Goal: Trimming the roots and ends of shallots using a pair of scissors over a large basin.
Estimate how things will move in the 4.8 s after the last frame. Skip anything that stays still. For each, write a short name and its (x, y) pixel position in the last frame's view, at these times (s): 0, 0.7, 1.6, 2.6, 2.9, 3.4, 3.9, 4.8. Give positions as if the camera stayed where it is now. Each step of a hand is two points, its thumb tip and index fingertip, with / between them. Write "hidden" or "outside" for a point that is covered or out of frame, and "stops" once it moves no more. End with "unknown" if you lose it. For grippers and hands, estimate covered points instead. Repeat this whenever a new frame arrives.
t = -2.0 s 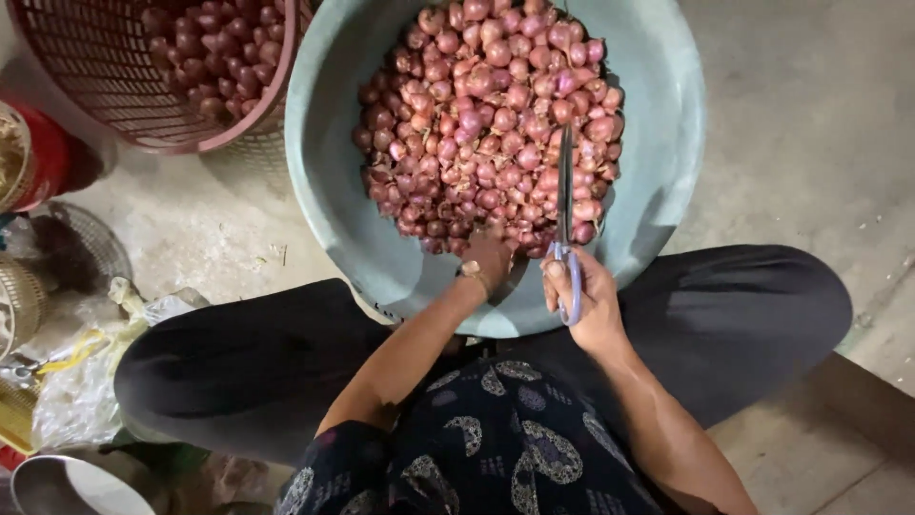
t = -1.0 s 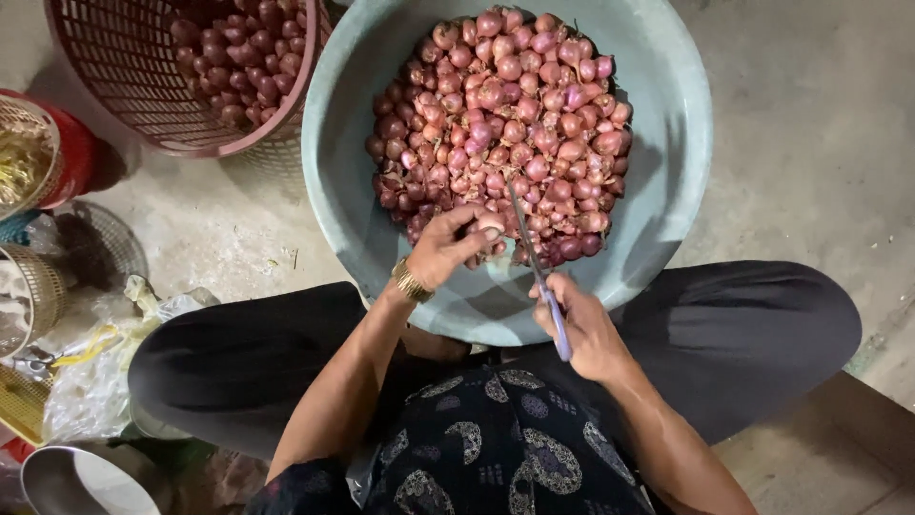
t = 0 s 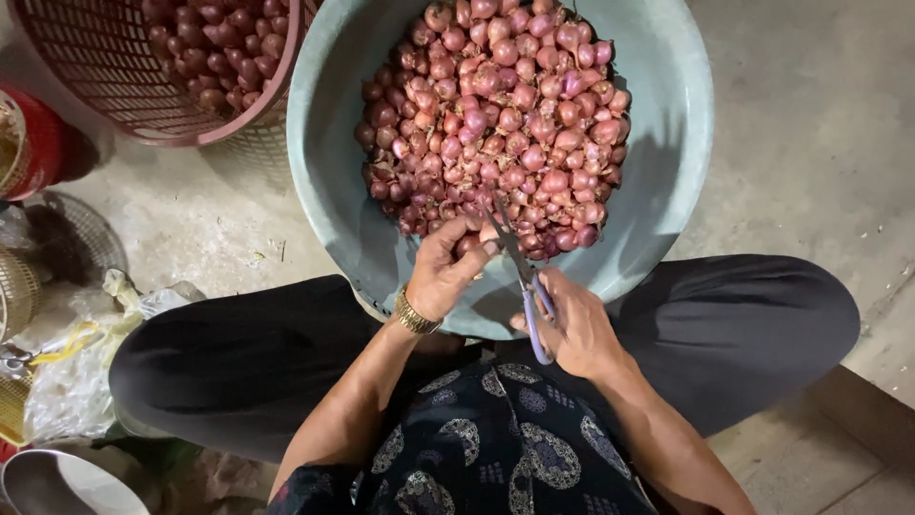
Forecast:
small handful of shallots: (476, 240) (471, 250) (474, 246) (477, 254) (480, 257) (483, 259) (486, 264) (440, 228)
left hand: (491, 247)/(486, 236) (470, 227)/(485, 224) (485, 239)/(493, 223) (485, 248)/(493, 255) (489, 255)/(493, 261) (489, 254)/(502, 261) (490, 257)/(495, 267) (441, 209)/(446, 194)

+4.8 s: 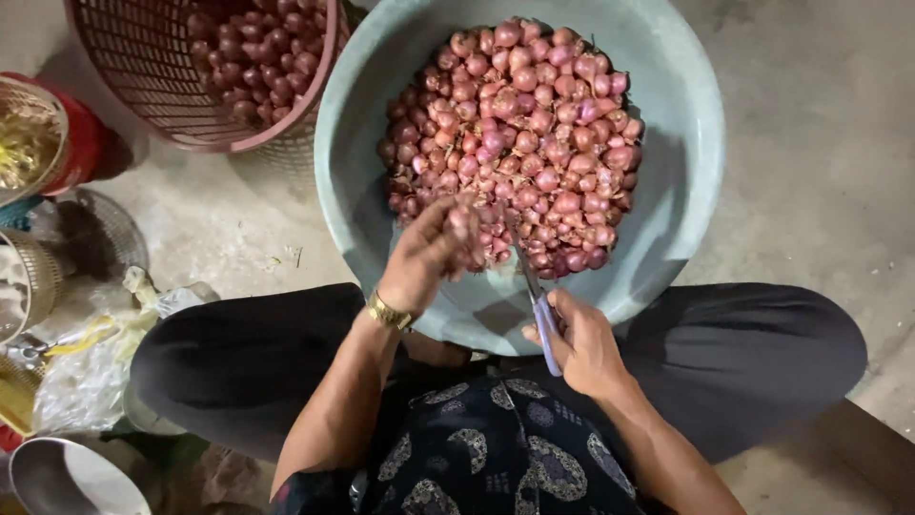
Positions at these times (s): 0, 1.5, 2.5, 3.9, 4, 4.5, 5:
small handful of shallots: (463, 237) (477, 267) (494, 260) (472, 236) (478, 242) (500, 254) (505, 251)
left hand: (465, 219)/(471, 204) (479, 240)/(495, 235) (491, 252)/(504, 248) (476, 235)/(476, 209) (485, 247)/(483, 219) (513, 271)/(507, 241) (508, 258)/(506, 233)
right hand: (524, 327)/(545, 323) (520, 343)/(544, 317) (518, 350)/(550, 310) (523, 340)/(540, 320) (518, 346)/(542, 316) (530, 329)/(546, 325) (534, 322)/(546, 314)

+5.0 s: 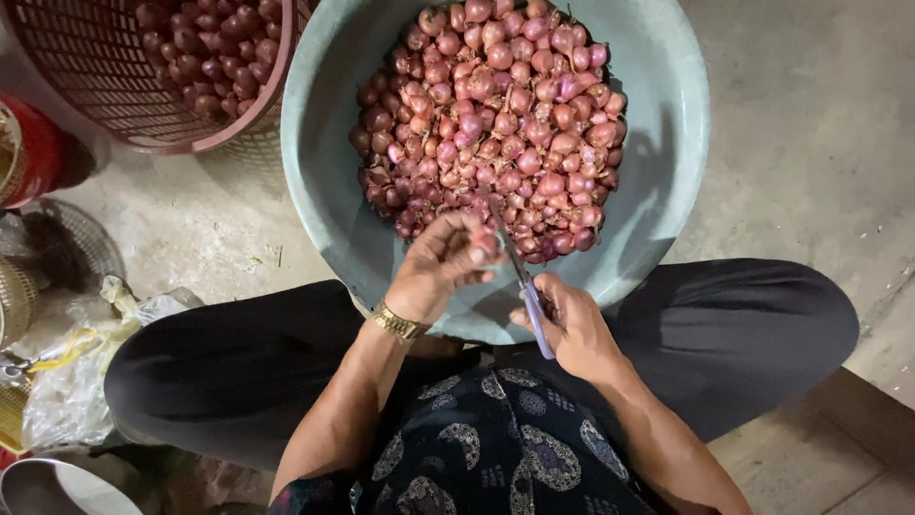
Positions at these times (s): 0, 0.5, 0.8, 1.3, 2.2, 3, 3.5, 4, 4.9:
purple-handled scissors: (522, 279) (516, 279) (518, 275) (516, 280) (550, 254) (601, 235) (512, 284) stops
small handful of shallots: (482, 245) (465, 244) (474, 241) (464, 229) hidden hidden hidden hidden hidden
small handful of shallots: hidden hidden hidden hidden hidden (463, 230) (439, 233) (451, 247) (444, 248)
left hand: (485, 252)/(482, 226) (473, 238)/(465, 223) (476, 240)/(465, 226) (469, 236)/(472, 207) (470, 225)/(465, 226) (470, 249)/(472, 224) (458, 238)/(452, 205) (480, 259)/(469, 226) (468, 255)/(465, 232)
right hand: (517, 315)/(529, 306) (494, 333)/(539, 301) (507, 317)/(534, 299) (500, 329)/(526, 290) (531, 287)/(544, 293) (559, 271)/(567, 279) (504, 326)/(520, 298) (500, 329)/(524, 299) (505, 330)/(522, 306)

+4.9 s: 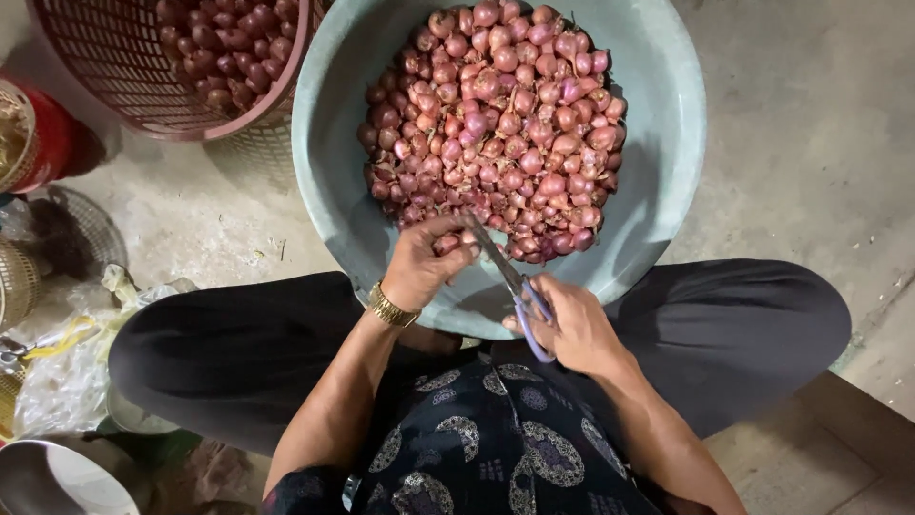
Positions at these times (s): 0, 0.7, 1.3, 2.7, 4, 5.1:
purple-handled scissors: (516, 285) (525, 279) (519, 275) (511, 279) (516, 280) (533, 274)
small handful of shallots: (453, 243) (464, 229) (460, 239) (456, 241) (468, 227) (469, 227)
left hand: (477, 250)/(474, 228) (459, 226)/(466, 206) (480, 239)/(468, 230) (490, 242)/(459, 240) (476, 238)/(466, 201) (460, 218)/(467, 202)

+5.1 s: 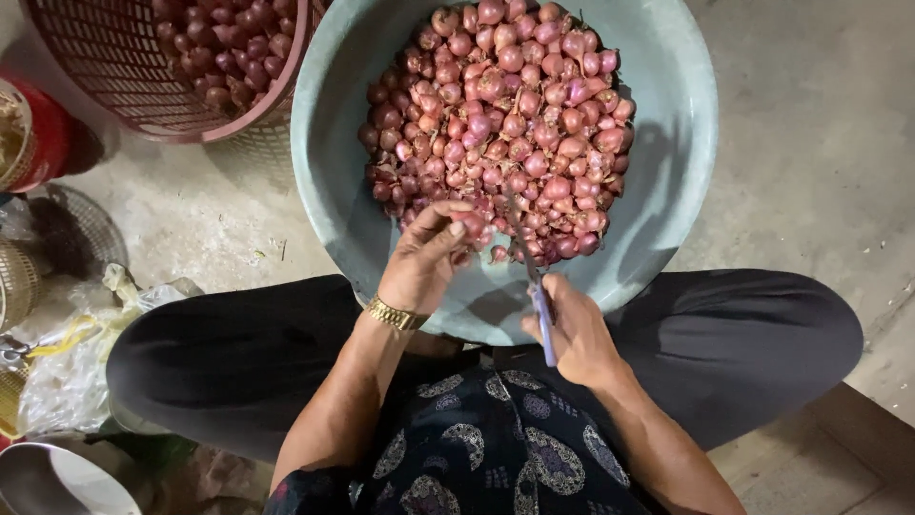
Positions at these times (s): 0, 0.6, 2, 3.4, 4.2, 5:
purple-handled scissors: (533, 276) (522, 279) (588, 237) (585, 237) (564, 234) (557, 249)
left hand: (460, 220)/(467, 203) (462, 225)/(475, 215) (478, 204)/(469, 212) (259, 293)/(258, 287) (309, 286)/(297, 277) (281, 346)/(271, 336)
right hand: (521, 316)/(534, 301) (509, 321)/(533, 304) (561, 269)/(564, 280) (567, 254)/(571, 262) (546, 245)/(551, 257) (542, 262)/(546, 275)

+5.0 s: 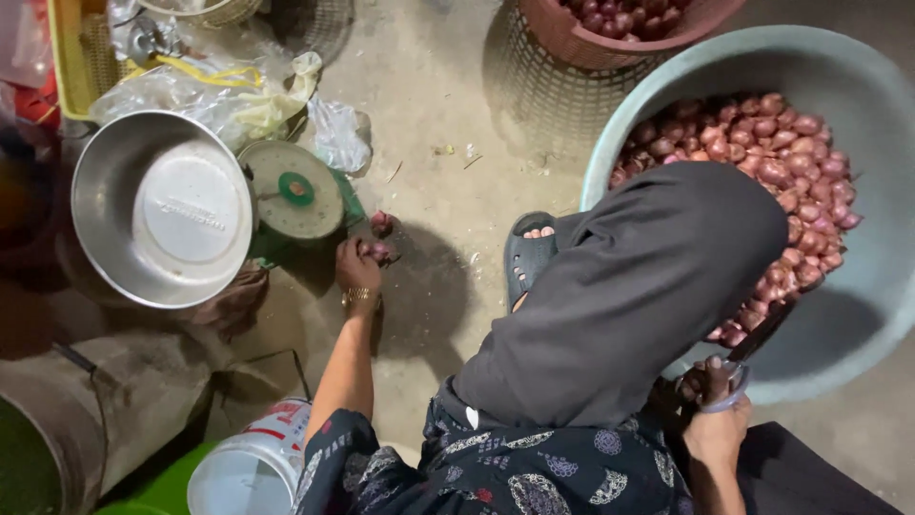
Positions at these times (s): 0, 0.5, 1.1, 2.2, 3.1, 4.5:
purple-handled scissors: (739, 360) (751, 392) outside (820, 454) (710, 424) (735, 434)
small pink shallot: hidden hidden hidden (640, 330) (757, 388) (757, 372)
left hand: (363, 252)/(360, 237) (508, 293)/(519, 285) (375, 264)/(379, 247) (629, 329)/(626, 327) (737, 409)/(741, 400) (764, 384)/(756, 359)
right hand: (720, 362)/(703, 371) (724, 404)/(706, 401) outside (783, 465)/(771, 454) (680, 474)/(720, 448) (713, 472)/(734, 454)

